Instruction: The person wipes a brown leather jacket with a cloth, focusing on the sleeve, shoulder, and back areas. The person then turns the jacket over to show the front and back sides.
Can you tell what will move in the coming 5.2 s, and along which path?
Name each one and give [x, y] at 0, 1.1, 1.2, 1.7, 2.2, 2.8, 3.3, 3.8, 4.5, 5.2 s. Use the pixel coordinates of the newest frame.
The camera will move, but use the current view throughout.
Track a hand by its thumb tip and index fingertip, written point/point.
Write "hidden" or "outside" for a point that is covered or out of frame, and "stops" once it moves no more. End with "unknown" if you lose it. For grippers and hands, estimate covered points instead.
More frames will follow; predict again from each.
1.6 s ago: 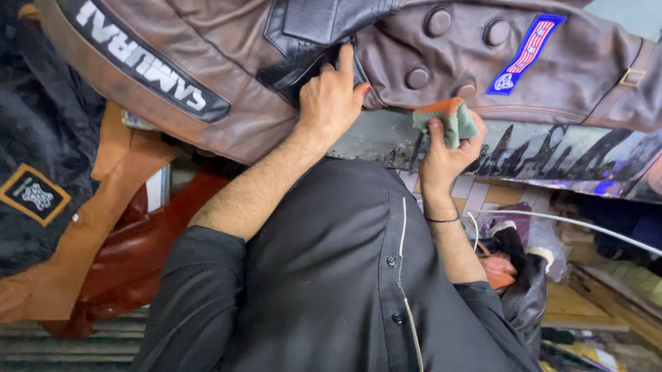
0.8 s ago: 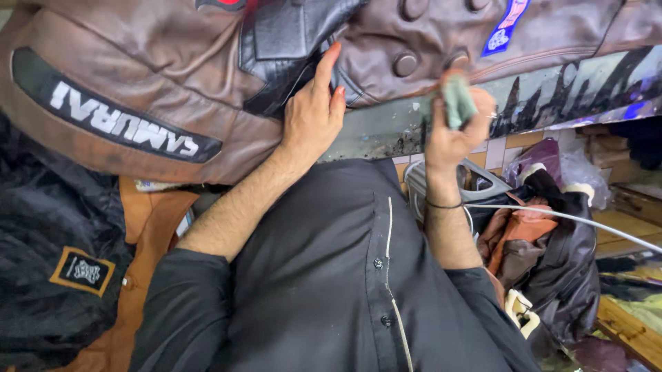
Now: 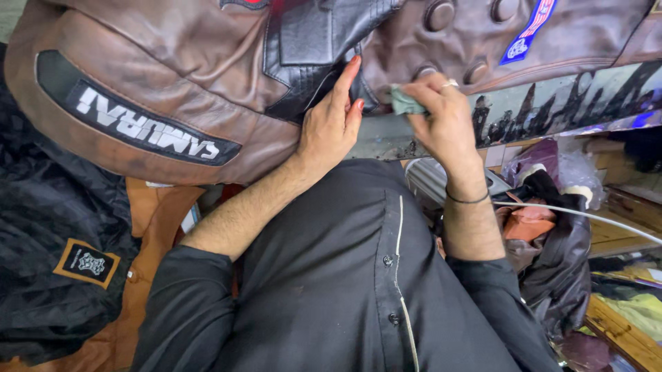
brown leather jacket: [264, 54] [265, 50] [270, 48] [272, 39] [270, 29] [290, 9] outside outside outside outside
green wiping cloth: [408, 100] [400, 101] [410, 101] [422, 117] [460, 102] [464, 87] [440, 69] [439, 65] [469, 79] [455, 47]
left hand: [359, 104]/[350, 59] [360, 84]/[354, 37] [361, 85]/[359, 42] [359, 87]/[365, 48] [378, 66]/[371, 17] [379, 65]/[386, 28] [392, 72]/[423, 49] [378, 75]/[409, 42] [383, 78]/[404, 50] [393, 69]/[404, 22]
right hand: [417, 104]/[412, 85] [406, 100]/[421, 92] [410, 101]/[419, 93] [420, 109]/[440, 109] [449, 103]/[464, 90] [460, 91]/[478, 73] [438, 77]/[453, 61] [433, 82]/[442, 76] [467, 89]/[488, 68] [453, 61]/[478, 38]

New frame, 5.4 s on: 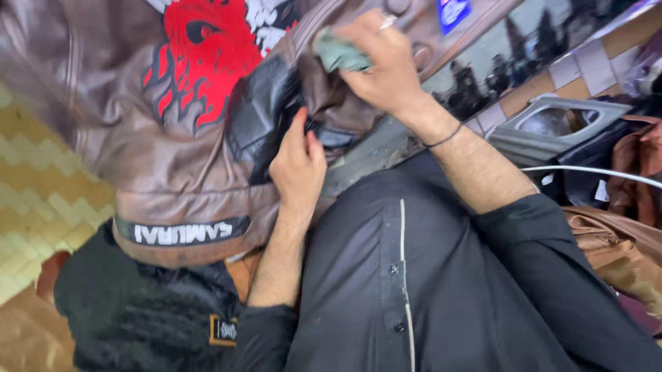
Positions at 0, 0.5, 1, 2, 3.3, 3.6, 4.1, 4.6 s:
brown leather jacket: [212, 88] [253, 46] [294, 45] [313, 86] [318, 66] [341, 5] outside [298, 42]
green wiping cloth: [339, 52] outside outside outside outside outside outside outside
left hand: [311, 131]/[299, 107] [324, 121]/[302, 105] [350, 110]/[324, 99] [489, 32]/[479, 3] [480, 30]/[476, 10] [479, 30]/[475, 11] [471, 36]/[468, 18] [471, 35]/[469, 17]
right hand: [352, 47]/[352, 16] outside outside outside outside outside outside outside

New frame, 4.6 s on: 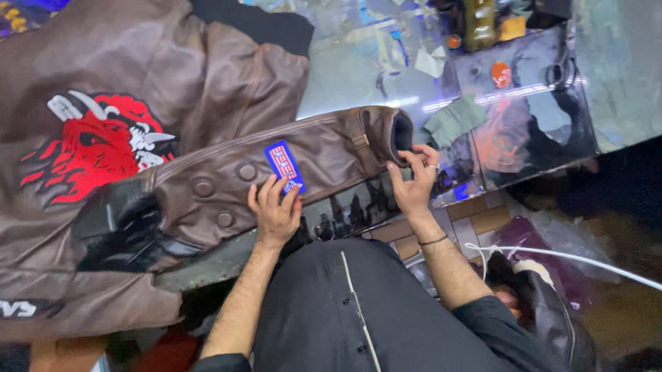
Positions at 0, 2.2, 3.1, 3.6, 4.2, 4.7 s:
brown leather jacket: [145, 155] [214, 115] [189, 135] [194, 128] [197, 134] [197, 138]
left hand: [300, 200]/[297, 187] [91, 82]/[110, 94] [61, 186]/[58, 194] [68, 242]/[48, 244] [64, 203]/[63, 193] [51, 188]/[81, 170]
right hand: [392, 166]/[400, 155] [221, 182]/[223, 143] [238, 159]/[237, 141] [238, 156]/[238, 140] [260, 232]/[254, 215] [260, 210]/[238, 238]

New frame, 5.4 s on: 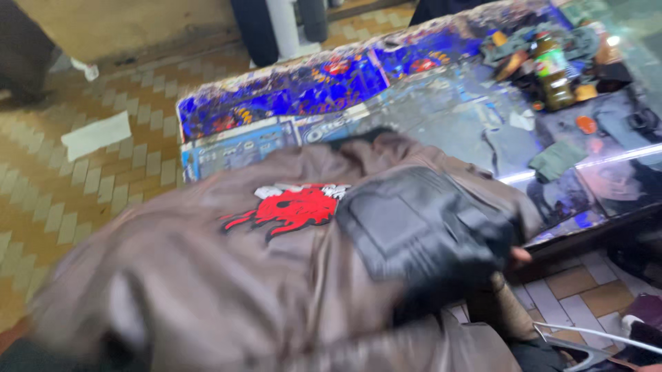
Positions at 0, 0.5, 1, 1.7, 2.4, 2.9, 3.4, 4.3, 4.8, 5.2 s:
brown leather jacket: [290, 243] [315, 129] [350, 193] [367, 227] [358, 236] [361, 259] [367, 283] [365, 283] [368, 262] [365, 256]
left hand: [287, 242]/[292, 236] [249, 139]/[242, 120] [280, 265]/[273, 264] [270, 330]/[260, 327] [188, 325]/[168, 331] outside/[104, 371] [226, 289]/[199, 261] [366, 323]/[365, 313] [432, 268]/[443, 256] [416, 272]/[431, 264]
right hand: [465, 202]/[443, 195] [415, 92]/[414, 76] [446, 220]/[451, 202] [509, 242]/[511, 230] [524, 253]/[562, 231] [576, 240]/[575, 238] [565, 250]/[580, 244] [569, 243]/[561, 243] [465, 257]/[455, 248] [455, 258]/[451, 250]

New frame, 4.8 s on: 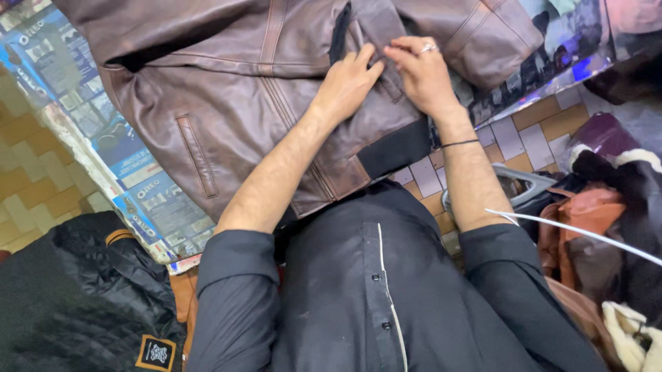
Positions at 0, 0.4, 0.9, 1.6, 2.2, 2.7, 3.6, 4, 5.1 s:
brown leather jacket: [284, 83] [276, 79] [264, 105] [271, 82] [281, 98] [263, 99] [269, 93] [263, 82] [264, 55]
left hand: [367, 80]/[381, 62] [346, 89]/[364, 77] [332, 121]/[342, 97] [221, 165]/[209, 153] [226, 180]/[202, 173] [235, 174]/[217, 158] [259, 169]/[235, 158] [277, 85]/[254, 57] [198, 168]/[207, 161]
right hand: [408, 63]/[396, 51] [394, 66]/[390, 55] [456, 75]/[458, 66] [331, 116]/[327, 102] [359, 97]/[359, 85] [353, 125]/[344, 107] [488, 55]/[529, 24] [478, 61]/[511, 44] [395, 23]/[391, 21]

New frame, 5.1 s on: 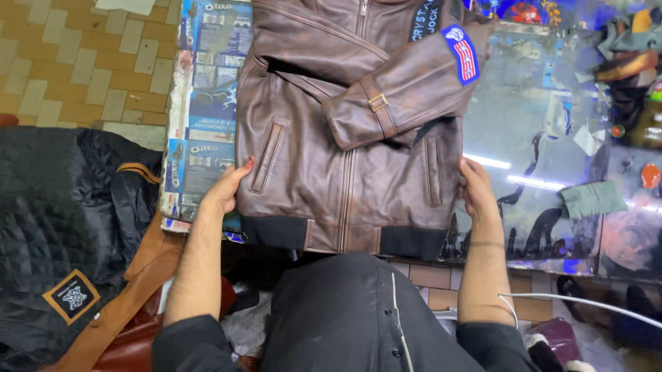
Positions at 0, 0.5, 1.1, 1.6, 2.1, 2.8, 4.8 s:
brown leather jacket: [352, 119] [342, 114] [372, 35] [373, 72] [370, 114] [370, 132] [411, 97]
left hand: [251, 159]/[254, 159] [228, 90]/[238, 83] outside [269, 121]/[269, 115] [276, 145]/[255, 129] [223, 164]/[260, 140] outside
right hand: [461, 159]/[455, 157] [524, 108]/[516, 88] [576, 64]/[597, 45] [498, 136]/[481, 118] [473, 162]/[476, 155] [498, 181]/[478, 167] [591, 93]/[606, 72]

